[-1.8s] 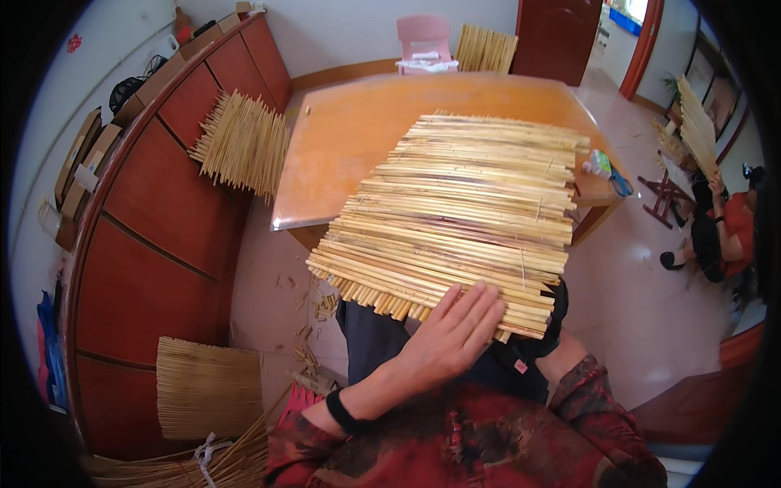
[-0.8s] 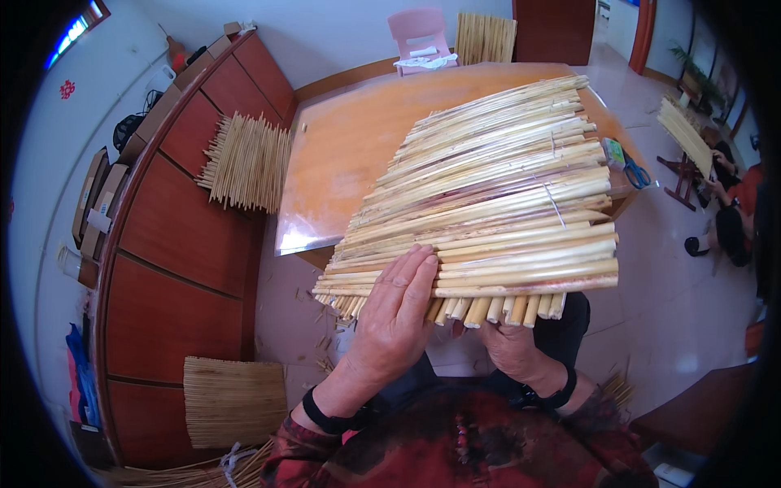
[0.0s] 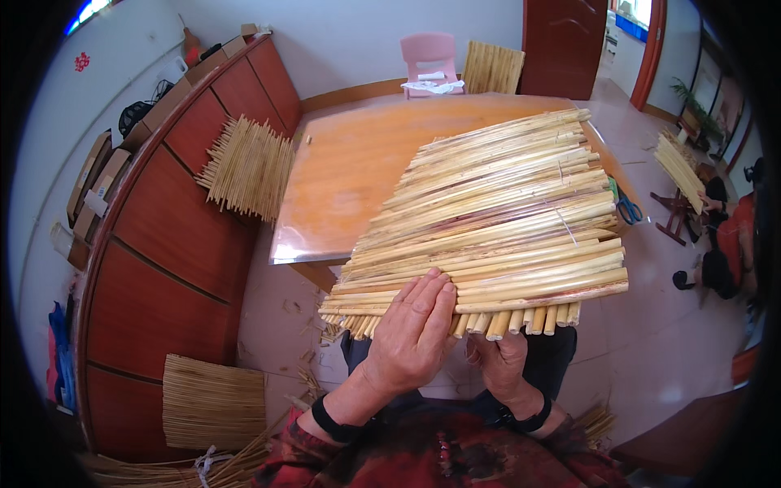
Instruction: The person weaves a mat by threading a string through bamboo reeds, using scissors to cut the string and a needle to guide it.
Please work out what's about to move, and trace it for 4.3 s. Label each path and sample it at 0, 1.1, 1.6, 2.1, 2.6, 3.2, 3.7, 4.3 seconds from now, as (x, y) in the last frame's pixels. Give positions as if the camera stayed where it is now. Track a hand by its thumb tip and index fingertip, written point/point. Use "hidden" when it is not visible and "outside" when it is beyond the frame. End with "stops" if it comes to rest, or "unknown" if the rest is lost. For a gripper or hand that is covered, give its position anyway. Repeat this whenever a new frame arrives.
left hand: (449, 319)/(448, 285) (446, 325)/(457, 301) (453, 321)/(453, 295) (447, 319)/(454, 292) (451, 320)/(460, 298) stops
right hand: (475, 333)/(470, 338) (478, 342)/(496, 316) (482, 340)/(488, 318) (478, 340)/(484, 317) (483, 345)/(493, 318) (472, 351)/(499, 309) (488, 352)/(497, 331) (486, 348)/(503, 316)

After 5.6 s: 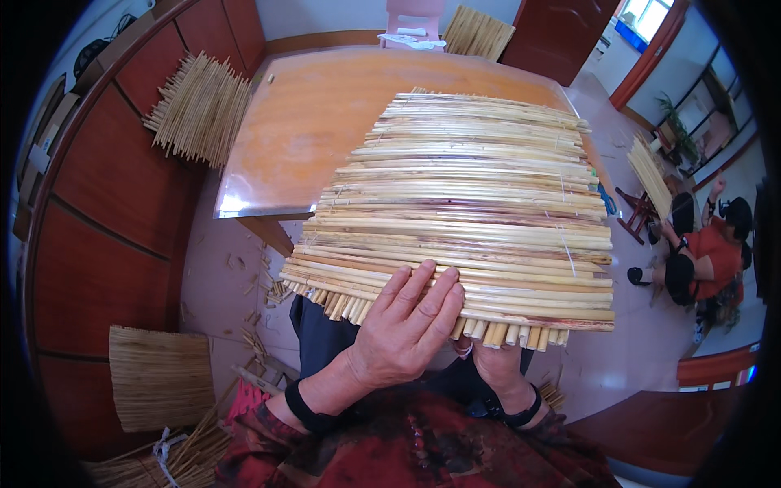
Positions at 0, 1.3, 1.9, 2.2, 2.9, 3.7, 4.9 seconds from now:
woven reed mat: (467, 215) (404, 201) stops
red-handled scissors: hidden (555, 191) (555, 191) (555, 191) (553, 216) (433, 345) (419, 329)
left hand: (441, 314)/(455, 290) (372, 301)/(373, 275) (367, 324)/(366, 313) (369, 354)/(369, 347) (362, 318)/(375, 327) (436, 357)/(446, 354) (421, 338)/(431, 349)
right hand: (465, 329)/(465, 312) (498, 294)/(498, 290) (478, 278)/(477, 273) (551, 219)/(551, 216) (555, 228)/(554, 225) (452, 344)/(453, 333) (434, 350)/(443, 317)

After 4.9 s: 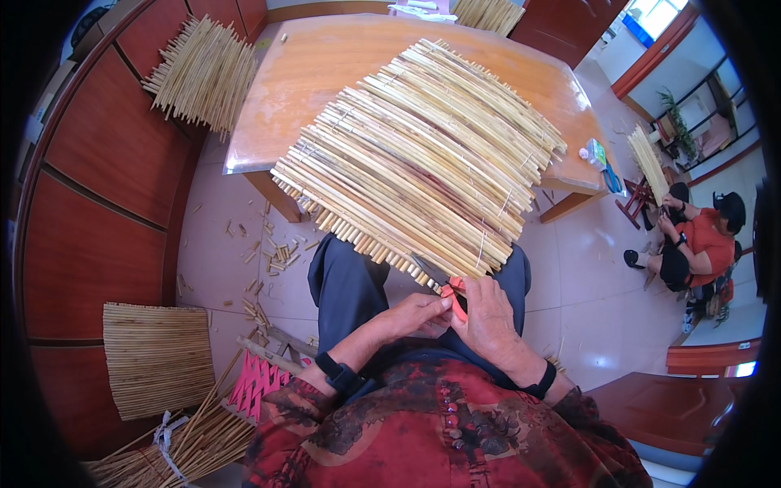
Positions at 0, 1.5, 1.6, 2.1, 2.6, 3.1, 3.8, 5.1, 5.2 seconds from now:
red-handled scissors: (448, 289) (528, 246) (527, 243) (576, 173) (565, 161) (572, 165) stops
white string: hidden hidden (468, 247) (405, 272) (429, 285) (454, 284) (469, 267) (412, 258) (411, 263)
metal needle: hidden hidden hidden (407, 211) (430, 240) (469, 263) (515, 200) (479, 233) (473, 237)
left hand: (444, 300)/(450, 312) (466, 233)/(467, 216) (468, 229)/(469, 225) (387, 232)/(396, 240) (423, 257)/(430, 264) (451, 285)/(458, 288) (404, 273)/(404, 239) (404, 265)/(405, 258) (408, 266)/(407, 258)
right hand: (455, 313)/(465, 279) (520, 276)/(524, 243) (519, 272)/(519, 239) (565, 183)/(574, 185) (561, 168)/(574, 170) (466, 286)/(458, 270) (525, 219)/(511, 225) (434, 261)/(433, 256) (436, 260)/(437, 257)

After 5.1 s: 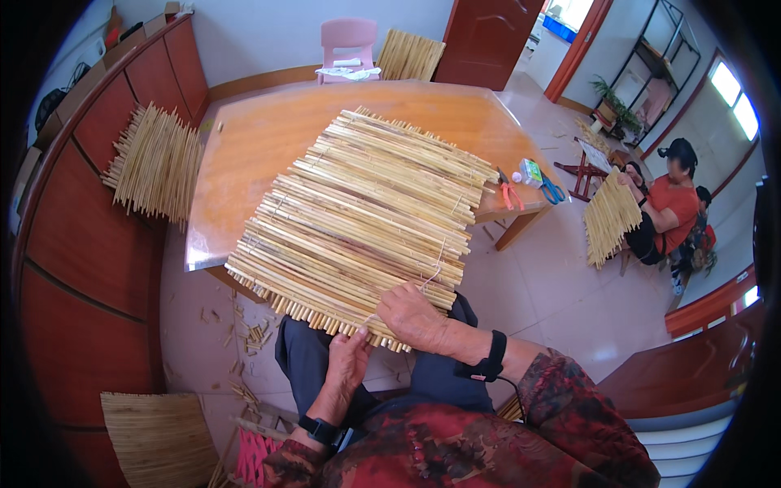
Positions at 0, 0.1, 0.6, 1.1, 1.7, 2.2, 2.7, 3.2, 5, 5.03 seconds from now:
woven reed mat: (362, 223) (360, 231) (359, 232) (358, 236) (358, 233) (361, 236) (364, 237) (363, 241) (413, 151) (428, 146)
white string: (370, 318) (370, 323) (375, 316) (378, 348) (373, 342) (377, 306) (429, 289) (425, 280) (441, 276) (449, 277)
metal needle: (426, 284) (421, 289) hidden hidden hidden hidden hidden hidden (455, 186) (471, 184)
left hand: (364, 326)/(365, 318) (368, 326)/(367, 318) (382, 317)/(377, 302) (377, 320)/(377, 316) (376, 317)/(372, 307) (378, 317)/(373, 305) (390, 325)/(384, 309) (381, 323)/(376, 311) (434, 309)/(414, 276) (446, 310)/(425, 274)
right hand: (389, 318)/(387, 314) (391, 317)/(391, 314) (380, 316)/(380, 317) (355, 327)/(361, 339) (371, 324)/(372, 336) (404, 284)/(399, 293) (496, 251)/(497, 256) (502, 235)/(504, 231) (449, 203)/(433, 198) (465, 200)/(447, 193)

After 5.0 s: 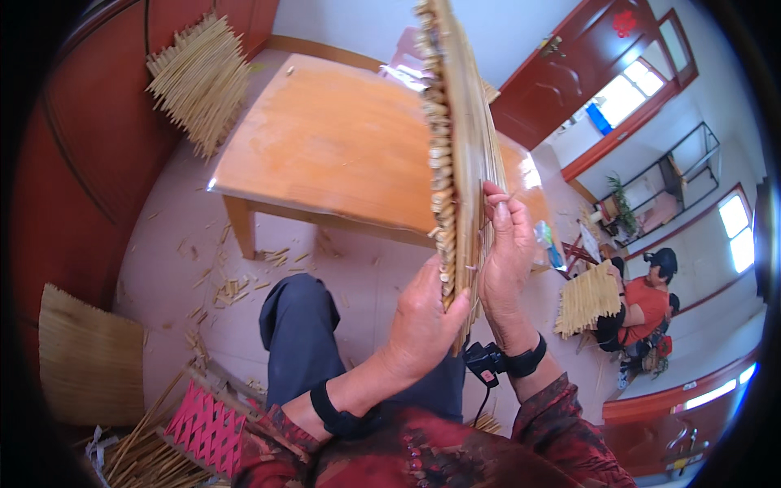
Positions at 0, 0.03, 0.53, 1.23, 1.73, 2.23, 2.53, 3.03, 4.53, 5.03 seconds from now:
woven reed mat: (461, 165) (477, 165) (609, 227) (552, 235) (554, 233) (549, 176) (394, 56) (351, 28) (340, 33) (382, 52)
white string: (476, 268) (485, 270) hidden hidden hidden hidden (407, 257) (341, 222) (367, 261) (390, 253)
metal needle: (512, 195) (527, 196) hidden hidden hidden hidden hidden (327, 207) (310, 200) (383, 239)
left hand: (464, 296)/(455, 261) (476, 299)/(467, 261) (554, 352)/(576, 319) (477, 360)/(506, 322) (479, 354)/(507, 326) (444, 321)/(473, 285) (343, 288)/(320, 234) (302, 258)/(275, 203) (291, 275)/(267, 213) (336, 299)/(322, 247)
right hand: (505, 206)/(489, 200) (520, 207)/(503, 199) (537, 321)/(532, 312) (497, 318)/(495, 307) (500, 321)/(501, 308) (509, 231)/(512, 210) (463, 203)/(449, 184) (378, 243)/(370, 211) (362, 234)/(341, 212) (438, 278)/(442, 271)

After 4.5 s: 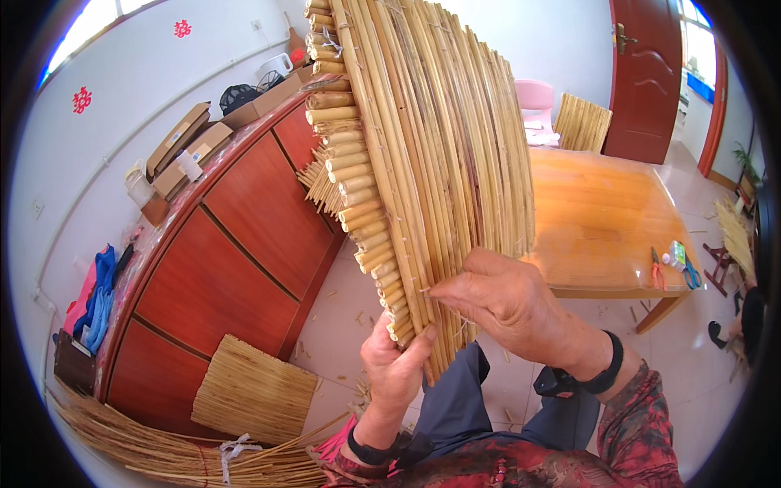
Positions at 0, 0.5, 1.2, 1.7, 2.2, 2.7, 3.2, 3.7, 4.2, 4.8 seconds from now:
woven reed mat: (430, 171) (462, 173) (632, 220) (641, 233) (636, 235) (635, 241) (634, 241) (638, 247) (642, 247) (585, 189)
white string: (461, 320) (472, 315) (584, 384) hidden hidden hidden hidden hidden hidden hidden
metal needle: (427, 290) (467, 307) hidden hidden hidden hidden hidden hidden hidden hidden
left hand: (431, 329)/(415, 294) (462, 344)/(451, 311) (552, 370)/(561, 329) (558, 375)/(574, 334) (561, 372)/(573, 333) (559, 372)/(571, 335) (553, 374)/(568, 333) (560, 371)/(574, 332) (568, 371)/(581, 332) (519, 327)/(511, 292)
right hand: (458, 305)/(444, 294) (506, 328)/(505, 323) (603, 363)/(597, 352) (622, 379)/(622, 367) (618, 377)/(614, 374) (613, 374)/(602, 360) (616, 380)/(597, 364) (610, 362)/(600, 346) (613, 371)/(607, 337) (536, 338)/(546, 332)

